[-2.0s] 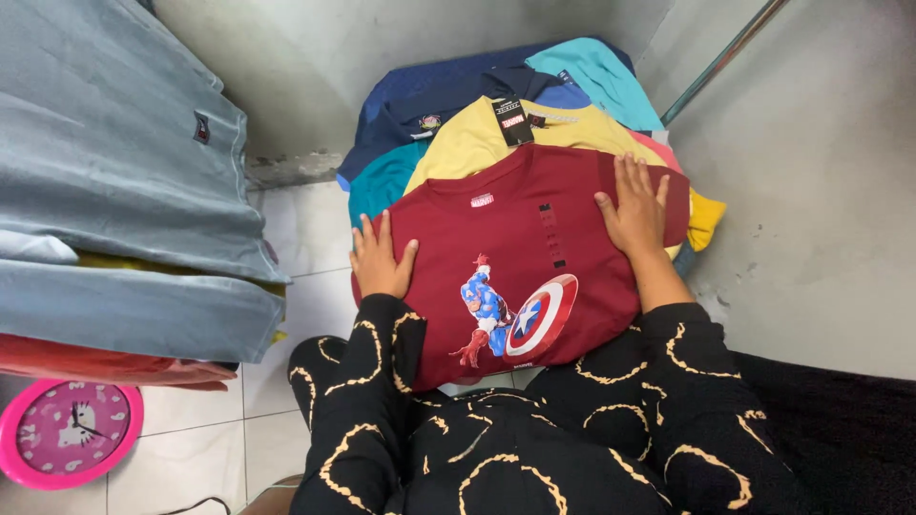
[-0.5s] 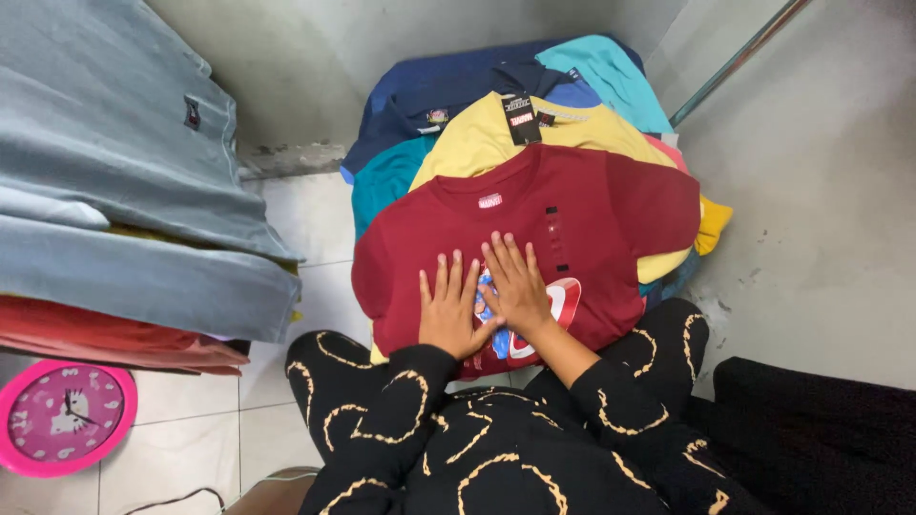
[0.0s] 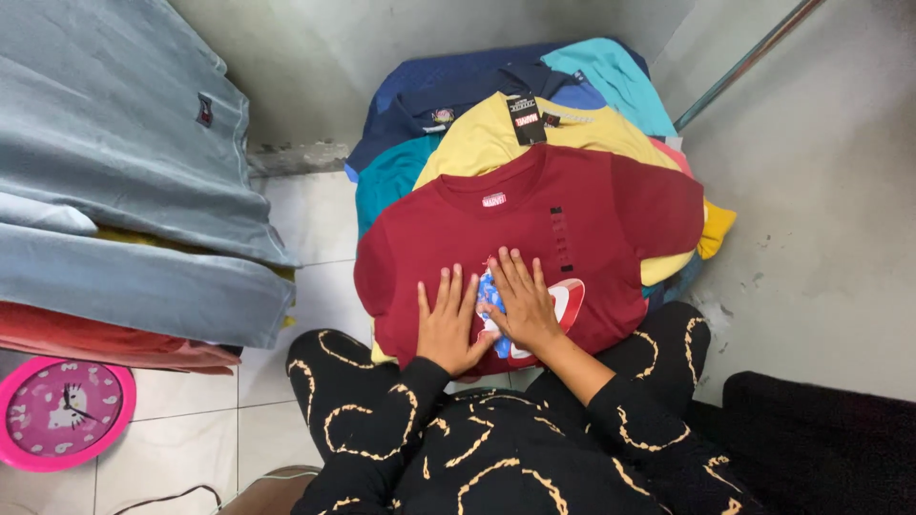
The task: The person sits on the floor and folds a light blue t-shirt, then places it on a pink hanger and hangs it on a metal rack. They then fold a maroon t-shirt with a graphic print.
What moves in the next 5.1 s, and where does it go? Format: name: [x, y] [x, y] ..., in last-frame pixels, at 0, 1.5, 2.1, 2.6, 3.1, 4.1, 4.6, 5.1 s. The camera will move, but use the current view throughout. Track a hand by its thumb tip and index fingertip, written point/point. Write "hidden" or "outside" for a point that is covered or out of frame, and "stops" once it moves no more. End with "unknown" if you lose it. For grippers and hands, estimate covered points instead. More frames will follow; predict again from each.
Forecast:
maroon graphic t-shirt: [521, 255] [521, 255] [521, 255] [515, 256] [442, 264] [491, 277] [503, 230] [512, 224]
left hand: [498, 328]/[476, 274] [493, 270]/[455, 220] [474, 305]/[443, 256] [474, 297]/[446, 252] [459, 251]/[456, 258] [362, 260]/[375, 246] [369, 165]/[344, 143] [439, 280]/[422, 281]
right hand: [485, 299]/[491, 257] [525, 236]/[561, 194] [546, 270]/[582, 225] [627, 219]/[646, 202] [468, 312]/[458, 293] [662, 241]/[661, 224] [656, 148]/[674, 142] [587, 241]/[593, 235]

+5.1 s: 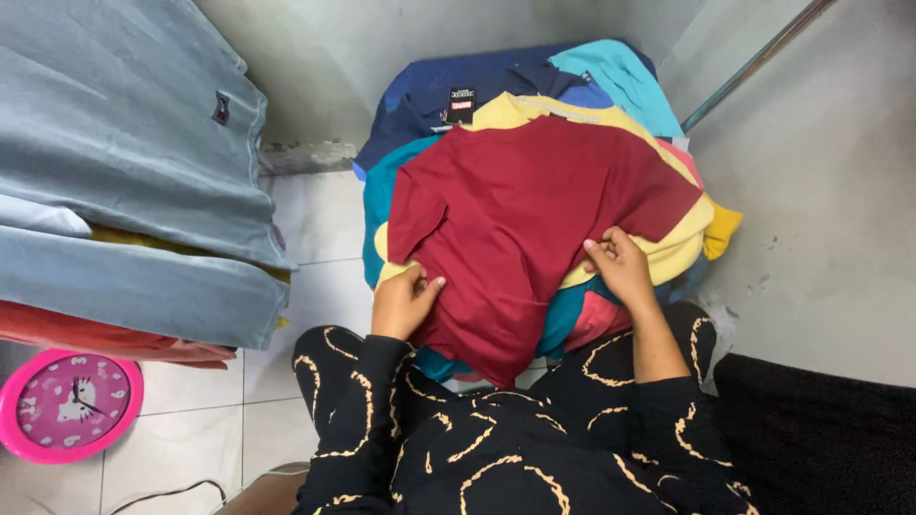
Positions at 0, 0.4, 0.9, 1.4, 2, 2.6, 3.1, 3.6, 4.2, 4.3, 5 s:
maroon graphic t-shirt: [515, 229] [519, 236] [527, 259] [525, 258] [522, 259] [522, 260] [522, 260] [528, 264] stops
left hand: [442, 284]/[425, 284] [407, 269]/[389, 252] [408, 321]/[401, 306] [413, 267]/[410, 255] [426, 246]/[417, 219] [471, 250]/[437, 210] [451, 241]/[425, 208] [410, 247]/[376, 220] [485, 247]/[460, 208] stops
right hand: [590, 245]/[596, 240] [639, 222]/[644, 219] [678, 269]/[698, 266] [658, 188]/[670, 183] [584, 196]/[592, 173] [576, 211]/[608, 176] [531, 222]/[550, 173] [662, 182]/[676, 171] [728, 192]/[739, 185] [732, 189]/[744, 183] [729, 184]/[738, 186]

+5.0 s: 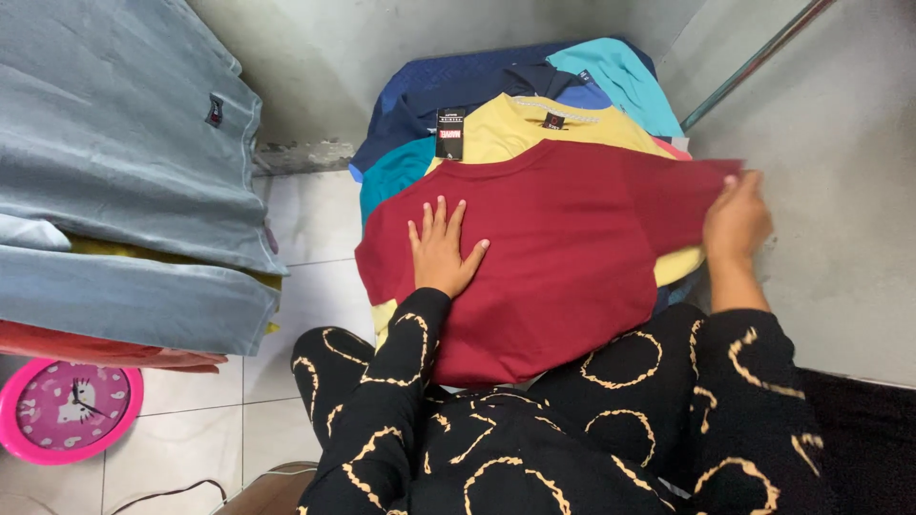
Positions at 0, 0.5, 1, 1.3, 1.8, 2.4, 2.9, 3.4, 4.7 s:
left hand: [485, 242]/[460, 203] [485, 242]/[461, 202] [484, 245]/[460, 204] [485, 244]/[461, 203] [485, 243]/[461, 203] [485, 242]/[461, 203] [485, 241]/[462, 201] [524, 248]/[514, 196] [464, 273]/[438, 231]
right hand: [731, 180]/[740, 182] [653, 178]/[661, 170] [508, 245]/[512, 186] [593, 179]/[615, 144] [534, 229]/[561, 177] [541, 211]/[567, 169] [515, 200]/[527, 154] [522, 194]/[529, 155] [562, 249]/[590, 205]

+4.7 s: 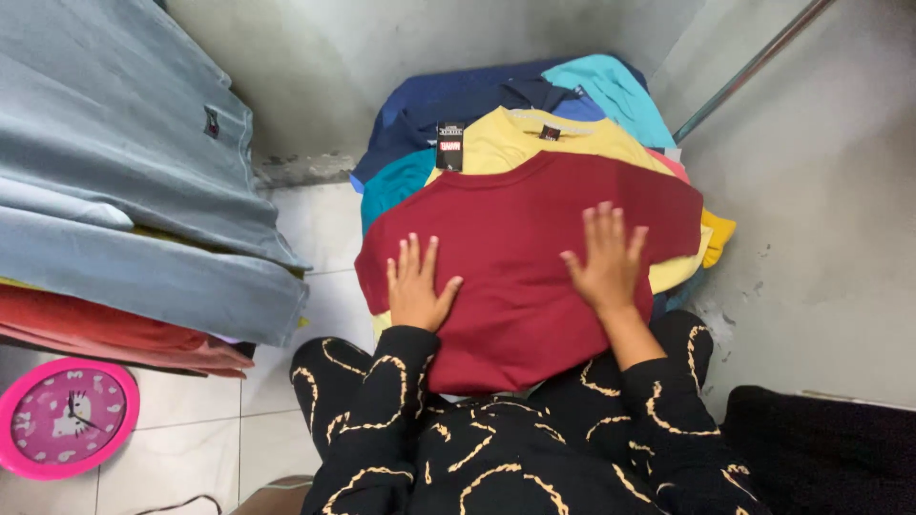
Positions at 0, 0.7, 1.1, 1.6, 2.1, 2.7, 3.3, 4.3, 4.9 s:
maroon graphic t-shirt: [518, 266] [518, 266] [518, 266] [518, 266] [517, 271] [517, 294] [515, 293] [517, 266] [517, 266]
left hand: [462, 282]/[436, 240] [494, 335]/[470, 263] [506, 304]/[485, 237] [438, 230]/[422, 199] [407, 213]/[403, 202] [414, 294]/[411, 284] [399, 252]/[392, 250] [436, 249]/[402, 219] [472, 264]/[432, 224]
right hand: [559, 256]/[584, 212] [495, 310]/[519, 245] [486, 288]/[501, 228] [577, 181]/[585, 149] [595, 167]/[601, 159] [637, 243]/[632, 239] [642, 209]/[653, 206] [549, 223]/[576, 182] [497, 243]/[524, 197]

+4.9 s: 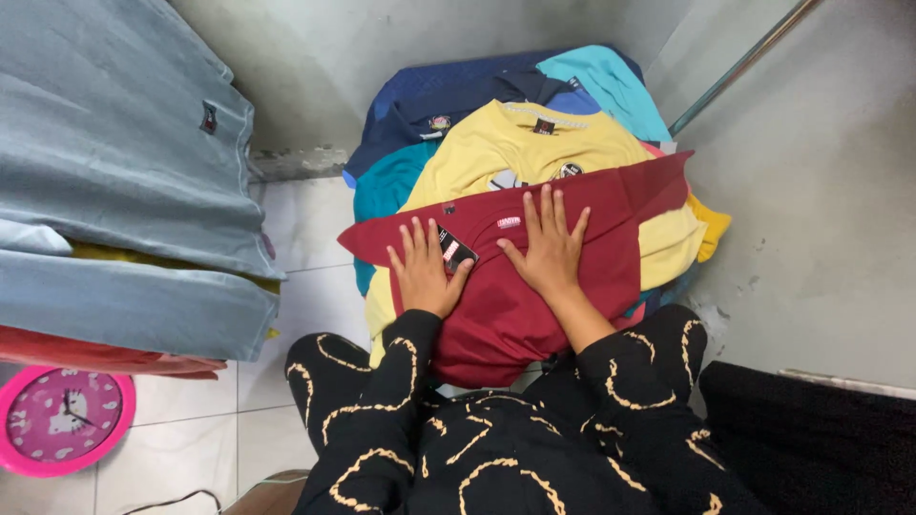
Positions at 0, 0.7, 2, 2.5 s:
pink and white plastic hanger: hidden outside outside [562, 90]
left hand: [471, 261]/[431, 220] outside outside [426, 71]/[428, 50]
right hand: [497, 241]/[525, 193] outside outside [694, 112]/[695, 92]

